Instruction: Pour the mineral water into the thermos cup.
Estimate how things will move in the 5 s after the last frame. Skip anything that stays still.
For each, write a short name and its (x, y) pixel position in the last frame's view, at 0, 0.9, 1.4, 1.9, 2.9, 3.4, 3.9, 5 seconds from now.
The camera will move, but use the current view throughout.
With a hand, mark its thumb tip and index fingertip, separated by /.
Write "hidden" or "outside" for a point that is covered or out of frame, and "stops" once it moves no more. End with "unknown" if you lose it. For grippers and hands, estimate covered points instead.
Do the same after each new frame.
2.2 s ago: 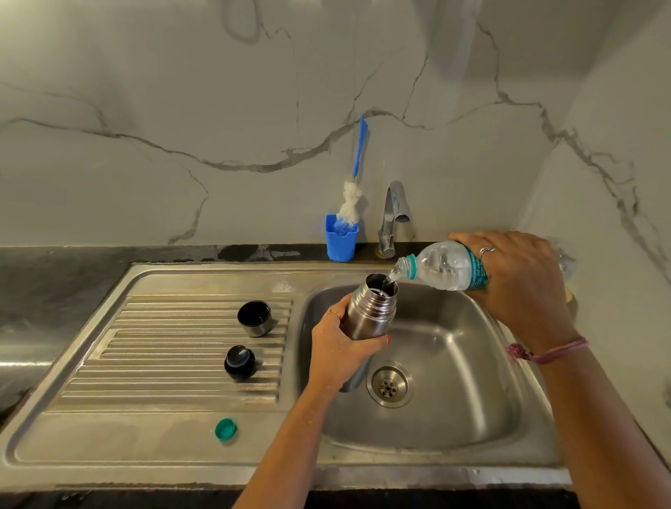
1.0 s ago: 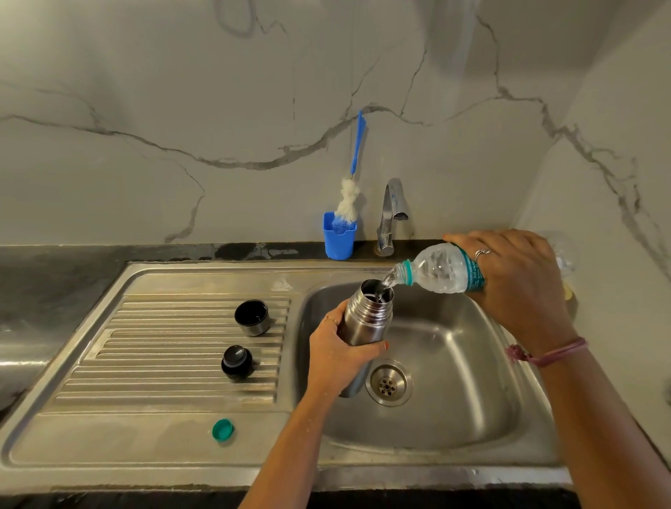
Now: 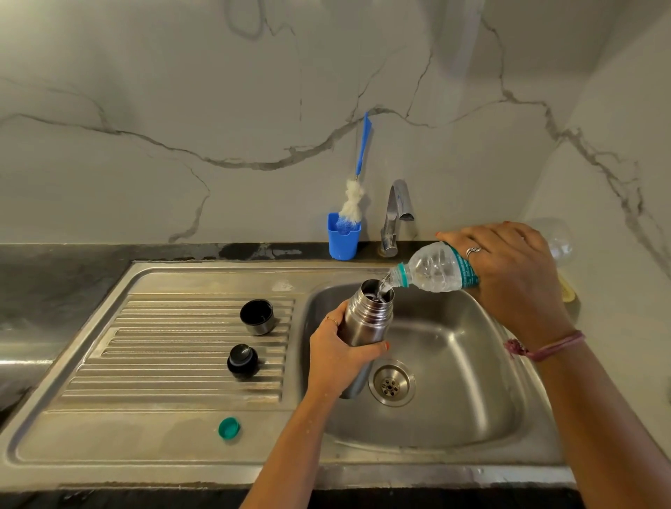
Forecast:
stainless steel thermos body: (365, 331) (361, 332) (361, 330) (364, 330) (357, 326) (338, 321) (317, 314) (211, 293)
clear plastic water bottle with teal label: (475, 261) (466, 257) (469, 253) (467, 245) (435, 224) (408, 219) (389, 211) (322, 243)
left hand: (388, 349)/(358, 302) (386, 347)/(354, 301) (386, 346)/(354, 301) (389, 346)/(356, 301) (383, 342)/(353, 298) (360, 336)/(336, 293) (340, 331)/(319, 287) (230, 300)/(213, 267)
right hand: (451, 276)/(451, 231) (450, 261)/(442, 227) (450, 254)/(445, 220) (448, 241)/(436, 216) (423, 220)/(399, 215) (397, 221)/(370, 211) (380, 217)/(349, 201) (309, 262)/(315, 214)

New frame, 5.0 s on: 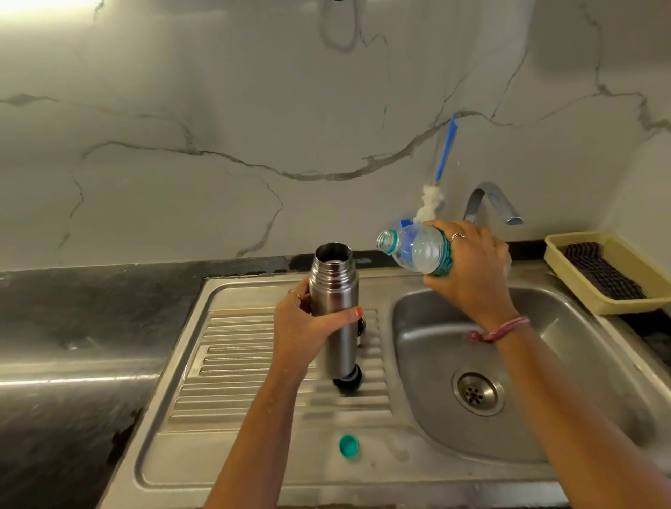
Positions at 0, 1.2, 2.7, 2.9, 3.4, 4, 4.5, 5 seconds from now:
stainless steel thermos body: (337, 310) (278, 325) stops
clear plastic water bottle with teal label: (440, 253) (407, 321) (430, 372) (440, 375) (468, 362) (482, 371) (473, 367) (426, 291)
teal bottle cap: (349, 446) (349, 446) (367, 410) (373, 340) (429, 317) (451, 295) (447, 291) (419, 236)
left hand: (359, 316)/(332, 283) (297, 325)/(265, 299) (376, 416)/(370, 395) (380, 345)/(371, 330) (424, 329)/(421, 313) (452, 290)/(446, 287) (433, 292)/(438, 284) (388, 305)/(380, 285)
right hand: (426, 273)/(431, 224) (386, 338)/(405, 297) (404, 391)/(418, 345) (416, 393)/(422, 346) (440, 381)/(445, 341) (448, 378)/(448, 352) (465, 360)/(425, 349) (423, 298)/(422, 282)

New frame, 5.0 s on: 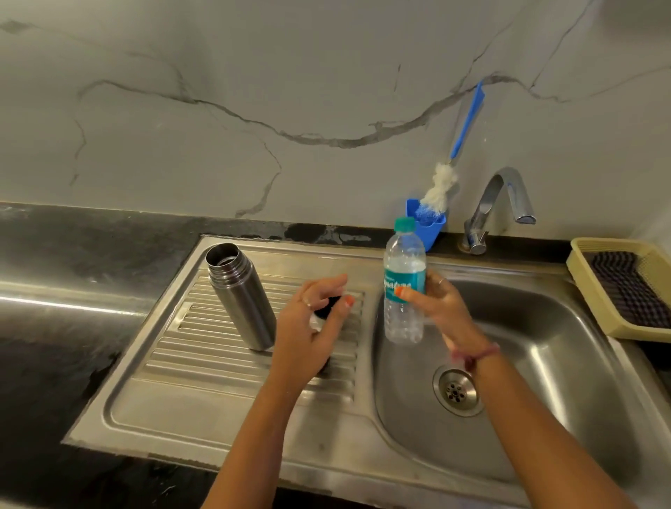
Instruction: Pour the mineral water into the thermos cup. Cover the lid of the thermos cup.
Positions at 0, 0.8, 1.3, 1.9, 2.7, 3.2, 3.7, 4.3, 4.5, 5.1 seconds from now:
stainless steel thermos body: (243, 299) (243, 299) (243, 299) (243, 299) (245, 300) (313, 314) (415, 334) (486, 351) (492, 351) (492, 355)
clear plastic water bottle with teal label: (405, 285) (352, 242) stops
teal bottle cap: (405, 225) (353, 205) stops
black thermos stopper: (324, 366) (324, 366) (324, 366) (324, 366) (328, 364) (436, 309) (527, 296) (562, 281) (565, 291) (556, 298)
left hand: (348, 298)/(346, 274) (230, 332)/(233, 318) (221, 337)/(225, 324) (271, 333)/(223, 298) (272, 316)/(245, 295) (340, 345)/(313, 305) (442, 373)/(411, 319) (513, 385)/(473, 322) (520, 382)/(477, 318) (521, 386)/(481, 324)
right hand: (402, 292)/(407, 274) (340, 250)/(362, 234) (357, 267)/(377, 252) (302, 383)/(331, 337) (313, 385)/(330, 346) (428, 338)/(452, 296) (524, 322)/(522, 263) (571, 312)/(546, 243) (560, 320)/(533, 256) (549, 335)/(534, 265)

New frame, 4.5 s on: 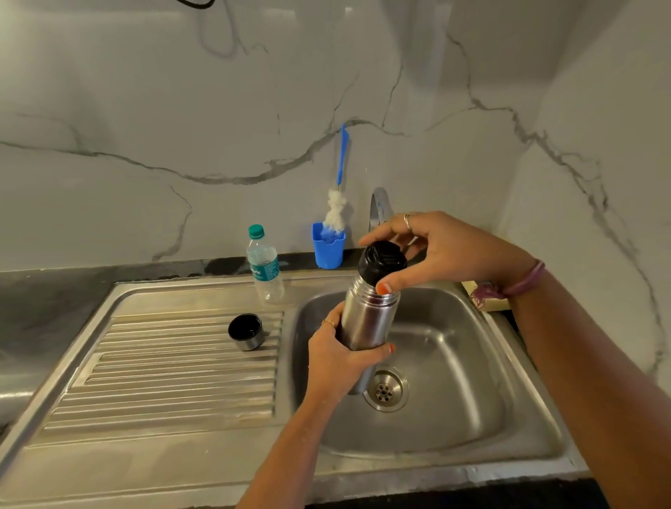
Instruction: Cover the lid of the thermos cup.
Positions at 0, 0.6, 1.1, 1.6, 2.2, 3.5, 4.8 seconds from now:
stainless steel thermos body: (367, 330) (368, 333) (367, 336) (368, 335) (366, 334) (360, 330) (352, 335)
black thermos stopper: (382, 263) (383, 271) (383, 274) (386, 279) (382, 280) (375, 277) (364, 278)
left hand: (393, 351)/(357, 307) (394, 355)/(361, 311) (392, 357)/(360, 313) (394, 358)/(361, 310) (393, 359)/(362, 313) (385, 356)/(357, 310) (378, 360)/(352, 313)
right hand: (380, 285)/(361, 243) (379, 299)/(369, 251) (378, 303)/(362, 261) (393, 309)/(358, 269) (391, 305)/(355, 270) (390, 301)/(351, 258) (349, 300)/(359, 263)

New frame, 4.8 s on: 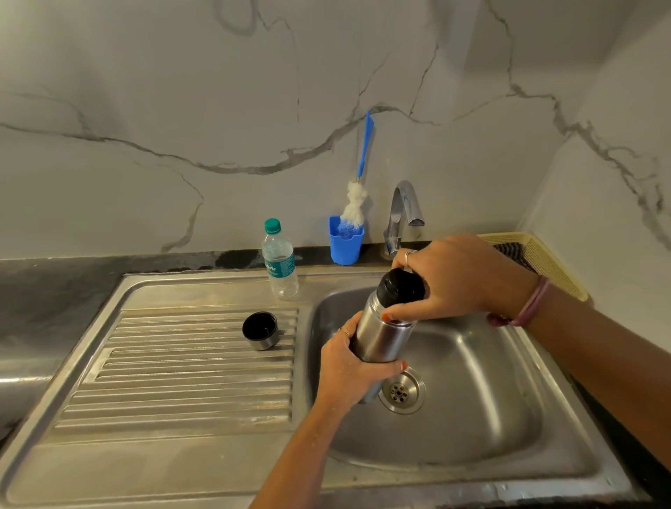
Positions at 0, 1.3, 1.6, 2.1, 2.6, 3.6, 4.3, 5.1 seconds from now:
stainless steel thermos body: (380, 344) (380, 348) (376, 346) (359, 343) (260, 362) (211, 367) (271, 366) (322, 347)
black thermos stopper: (401, 288) (403, 299) (393, 293) (373, 283) (271, 290) (227, 299) (292, 298) hidden
steel thermos cup lid: (260, 330) (260, 330) (260, 330) (260, 330) (260, 330) (334, 313) (358, 288) (338, 282)
left hand: (406, 371)/(377, 318) (399, 378)/(385, 327) (400, 374)/(377, 321) (382, 370)/(360, 321) (284, 382)/(266, 341) (237, 388)/(219, 344) (296, 389)/(277, 344) (348, 369)/(326, 317)
right hand: (384, 311)/(391, 267) (381, 292)/(385, 286) (377, 284)/(391, 283) (367, 254)/(372, 268) (295, 325)/(309, 286) (315, 337)/(317, 291) (349, 312)/(346, 264) (299, 286)/(342, 263)

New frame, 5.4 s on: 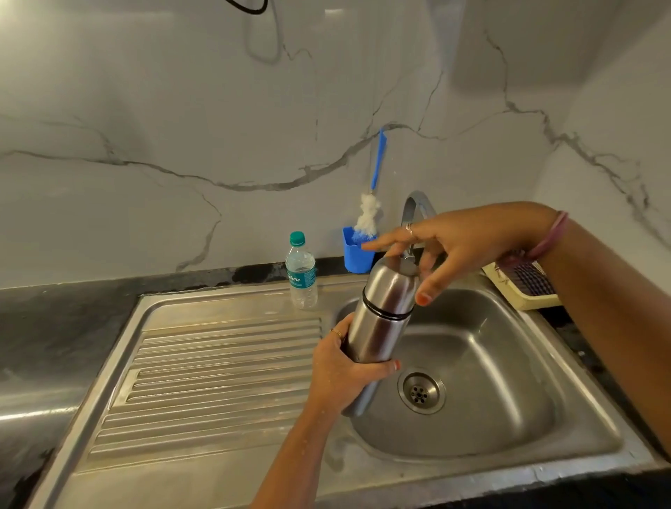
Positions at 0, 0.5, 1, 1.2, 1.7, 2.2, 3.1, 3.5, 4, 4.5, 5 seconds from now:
stainless steel thermos body: (370, 349) (367, 349) (363, 347) (363, 347) (368, 343) (366, 342) (358, 345) (356, 352) (356, 352) stops
steel thermos cup lid: (391, 288) (387, 286) (384, 288) (385, 287) (389, 283) (383, 283) (376, 287) (373, 295) (376, 295) (384, 290) (382, 291)
left hand: (398, 368)/(371, 322) (397, 365)/(369, 322) (393, 364)/(366, 320) (392, 362)/(367, 318) (394, 361)/(371, 315) (394, 358)/(367, 314) (388, 362)/(360, 317) (383, 372)/(362, 325) (382, 374)/(362, 328) (385, 367)/(363, 318) (385, 367)/(365, 320)
right hand: (415, 302)/(363, 252) (398, 305)/(361, 260) (386, 310)/(357, 264) (387, 306)/(365, 268) (404, 315)/(356, 263) (358, 291)/(399, 274) (366, 299)/(375, 278) (371, 306)/(348, 278) (368, 315)/(351, 270) (369, 298)/(379, 280) (377, 301)/(353, 267)

